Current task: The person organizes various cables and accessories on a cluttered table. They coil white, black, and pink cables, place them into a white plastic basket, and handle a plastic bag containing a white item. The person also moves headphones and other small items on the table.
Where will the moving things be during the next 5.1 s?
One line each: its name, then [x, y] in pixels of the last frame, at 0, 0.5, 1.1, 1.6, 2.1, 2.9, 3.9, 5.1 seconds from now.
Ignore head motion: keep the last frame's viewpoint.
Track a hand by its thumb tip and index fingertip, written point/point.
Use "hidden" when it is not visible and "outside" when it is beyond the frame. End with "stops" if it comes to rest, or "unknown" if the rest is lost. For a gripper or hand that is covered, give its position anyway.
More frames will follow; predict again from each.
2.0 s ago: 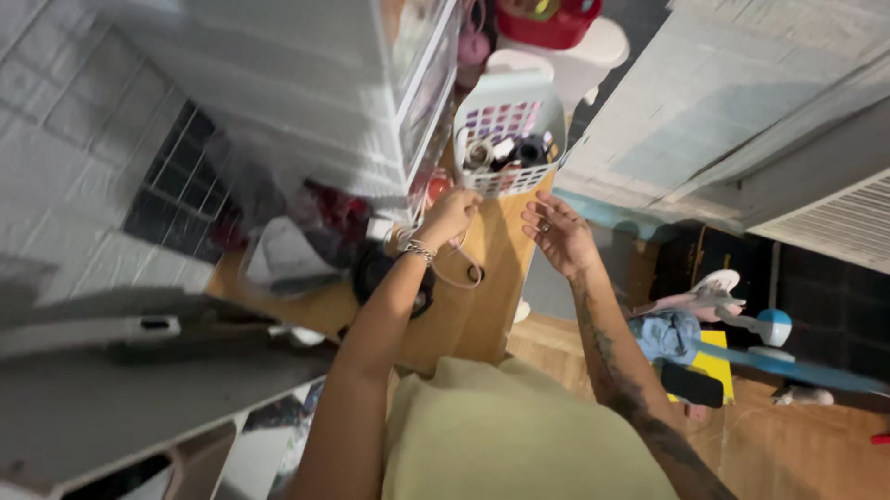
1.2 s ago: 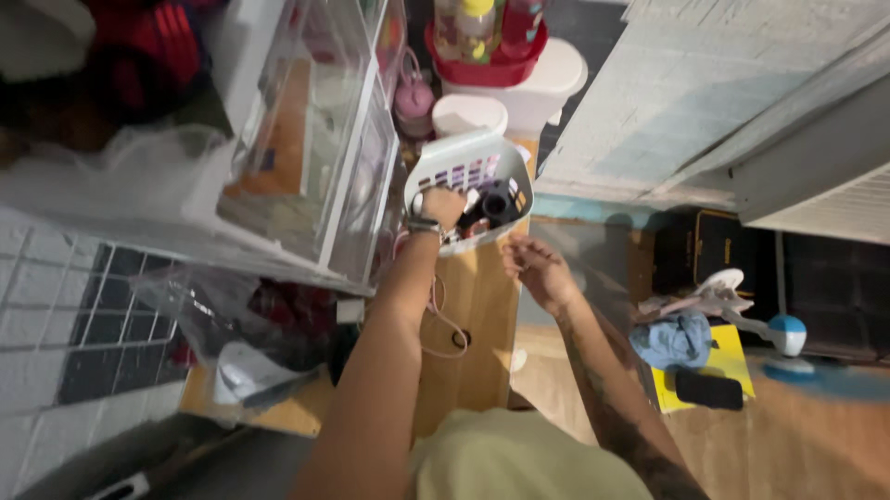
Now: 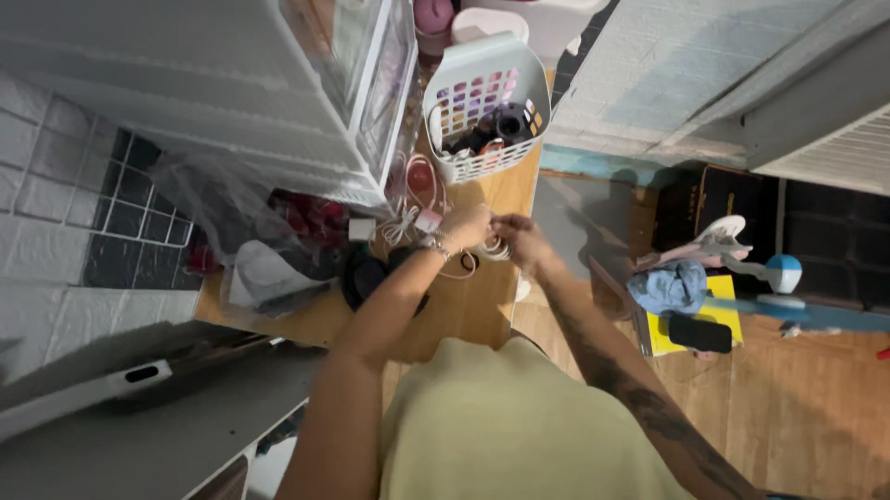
white charger with coiled cable: [494, 243] [476, 225] [453, 232] [470, 238] hidden hidden hidden hidden
clear plastic bag with white paper: [253, 247] [253, 247] [252, 240] [256, 226] [516, 216] [530, 217] [537, 231] [535, 233]
black power cable: hidden hidden hidden [306, 328] [577, 287] [581, 271] [373, 260] [361, 334]
left hand: [492, 229]/[482, 226] [453, 240]/[450, 237] [296, 249]/[244, 228] [269, 269]/[261, 245] [481, 224]/[485, 208] [495, 218]/[497, 162] [310, 174]/[299, 167] [502, 213]/[499, 177]
right hand: [495, 225]/[492, 221] [483, 232]/[478, 222] [447, 225]/[443, 216] [465, 228]/[451, 237] [613, 230]/[573, 219] [609, 211]/[592, 198] [617, 202]/[606, 194] [640, 183]/[583, 185]

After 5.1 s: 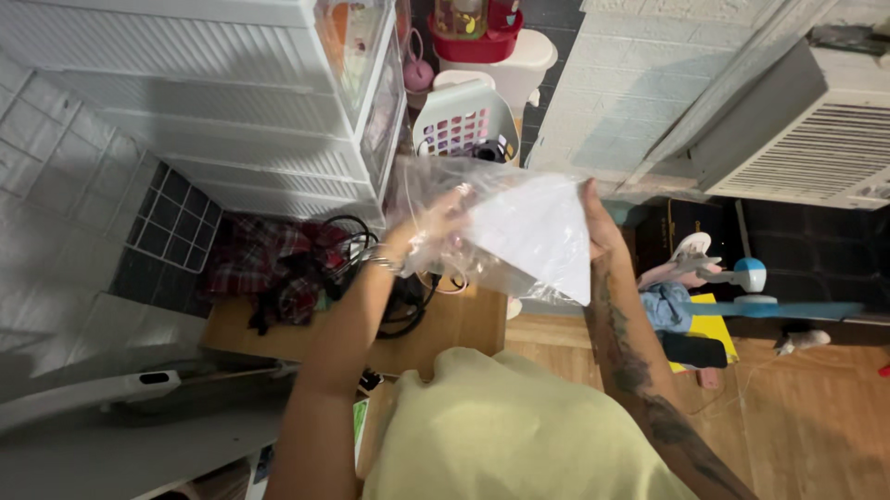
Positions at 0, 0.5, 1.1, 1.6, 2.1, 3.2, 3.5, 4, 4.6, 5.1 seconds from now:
clear plastic bag with white paper: [508, 233] [496, 217] [461, 236] [454, 233] [469, 240] [579, 224] [579, 229] [573, 222] [543, 195] [527, 203]
left hand: [475, 212]/[471, 184] [459, 202]/[447, 192] [460, 228]/[482, 213] [469, 225]/[484, 212] [467, 216]/[474, 208] [443, 143]/[449, 123] [439, 146]/[445, 141] [432, 155]/[434, 147] [485, 195]/[484, 190] [502, 199]/[508, 162]
right hand: [592, 181]/[546, 189] [562, 196]/[552, 193] [512, 189]/[507, 183] [516, 196]/[509, 187] [530, 217]/[508, 219] [588, 247]/[557, 232] [581, 244]/[552, 230] [577, 229]/[549, 215] [580, 220]/[554, 208] [569, 217]/[546, 213]

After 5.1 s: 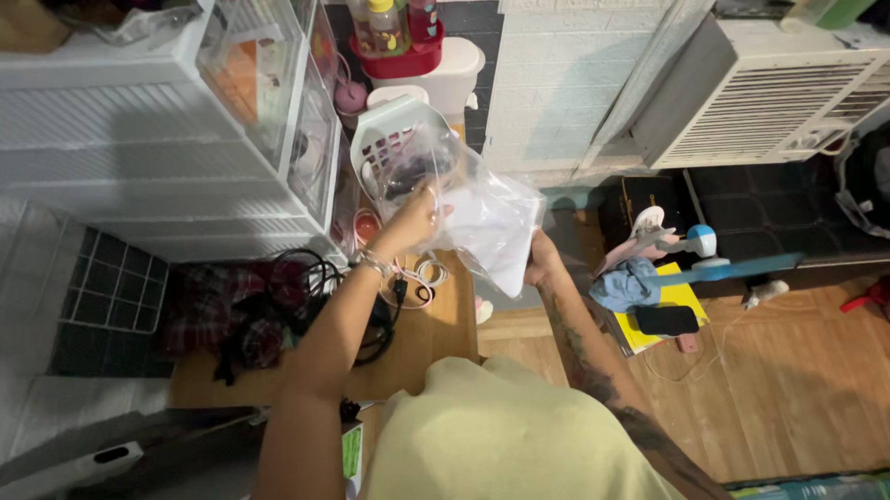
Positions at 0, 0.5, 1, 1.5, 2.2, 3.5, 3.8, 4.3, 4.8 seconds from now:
clear plastic bag with white paper: [480, 215] [452, 250] [446, 236] [442, 275] [410, 276] [418, 287] [422, 265] stops
left hand: [452, 215]/[453, 179] [431, 258]/[435, 220] [427, 238]/[429, 189] [421, 266]/[436, 233] [398, 269]/[408, 265] [392, 253]/[402, 243] [409, 249]/[421, 244] [419, 251]/[426, 247] [414, 251]/[413, 244]
right hand: [524, 221]/[502, 221] [533, 207]/[532, 190] [521, 243]/[510, 230] [512, 227]/[499, 232] [439, 331]/[426, 270] [468, 285]/[435, 265] [471, 265]/[449, 246] [466, 272]/[445, 246] [462, 278]/[437, 245]

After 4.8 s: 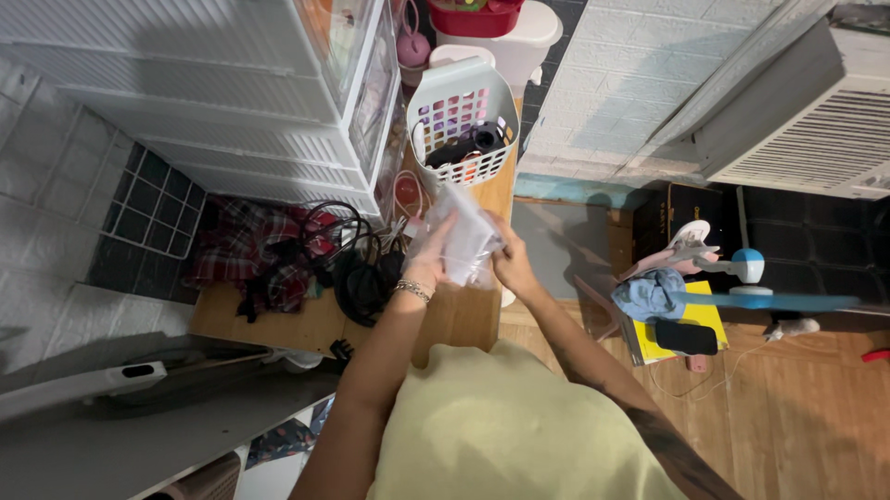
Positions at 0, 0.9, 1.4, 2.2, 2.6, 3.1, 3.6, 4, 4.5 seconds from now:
clear plastic bag with white paper: [462, 236] [445, 215] [470, 210] [493, 242] [487, 233] [532, 194] [532, 184] [530, 181] [504, 212]
left hand: [454, 215]/[451, 209] [442, 213]/[435, 192] [446, 210]/[460, 197] [519, 209]/[518, 178] [518, 208]/[519, 173] [449, 198]/[467, 183] [454, 172]/[456, 172] [412, 173]/[374, 142] [427, 112]/[428, 123]
right hand: [500, 250]/[482, 212] [438, 277]/[424, 263] [454, 250]/[439, 225] [536, 238]/[524, 218] [529, 234]/[522, 220] [571, 205]/[565, 195] [554, 211]/[551, 189] [576, 215]/[578, 194] [566, 227]/[559, 208]

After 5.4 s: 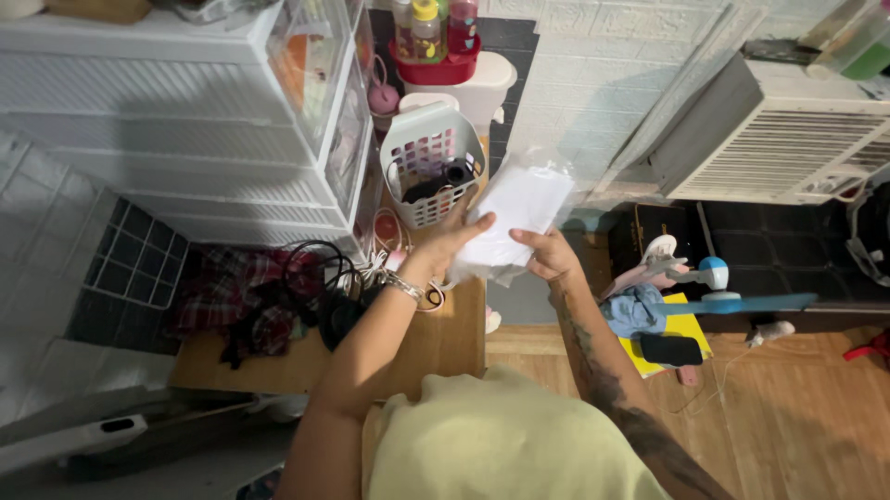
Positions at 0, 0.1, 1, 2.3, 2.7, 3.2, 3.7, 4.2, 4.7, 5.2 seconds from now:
clear plastic bag with white paper: [515, 211] [497, 223] [487, 228] [481, 92] [489, 56] [442, 32] [384, 53] [400, 63] stops
clear plastic cabinet door: [309, 76] [309, 76] [309, 76] [314, 33] [302, 38] [371, 118] [346, 130] [355, 132] [355, 132] hidden
left hand: [494, 222]/[483, 191] [488, 230]/[495, 215] [457, 248]/[469, 225] outside outside [407, 155]/[408, 124] [352, 109]/[338, 89] [299, 83]/[282, 40] [282, 68]/[265, 28] [329, 6]/[331, 7]
right hand: [515, 232]/[509, 214] [501, 237]/[494, 223] [635, 207]/[538, 170] [505, 73]/[497, 55] [521, 37]/[498, 28] [485, 13]/[467, 0] [396, 48]/[383, 47] [430, 52]/[415, 43] [399, 62]/[407, 42] [398, 66]/[409, 47]

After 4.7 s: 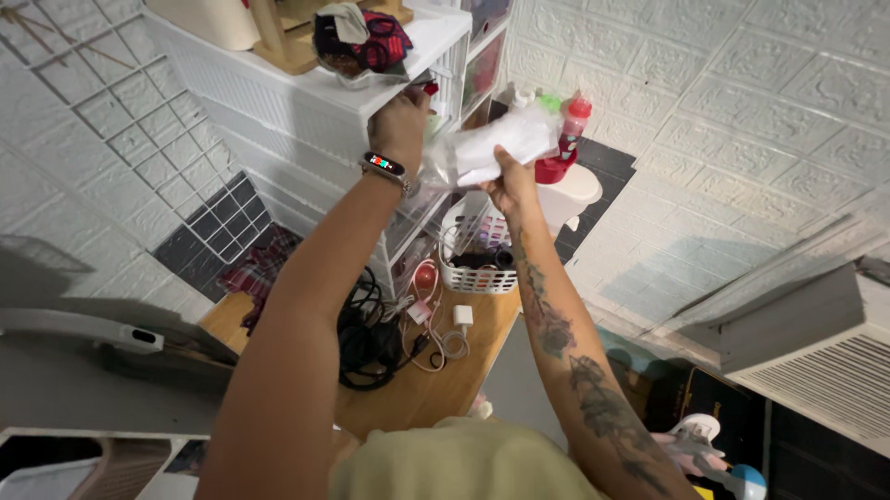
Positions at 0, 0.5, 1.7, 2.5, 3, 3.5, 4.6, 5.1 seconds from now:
clear plastic cabinet door: [438, 192] hidden hidden hidden [466, 169] [479, 150] hidden hidden
left hand: [404, 124]/[405, 92] [459, 94]/[460, 96] [476, 103]/[469, 79] [439, 126]/[431, 98] [400, 128]/[395, 104] [434, 126]/[428, 122] [412, 317]/[426, 303] [394, 380]/[394, 361]
right hand: [500, 149]/[514, 136] [498, 152]/[515, 139] [477, 129]/[472, 120] [462, 78]/[435, 89] [488, 180]/[521, 164] [520, 158]/[497, 151] [463, 279]/[453, 257] [560, 384]/[534, 363]

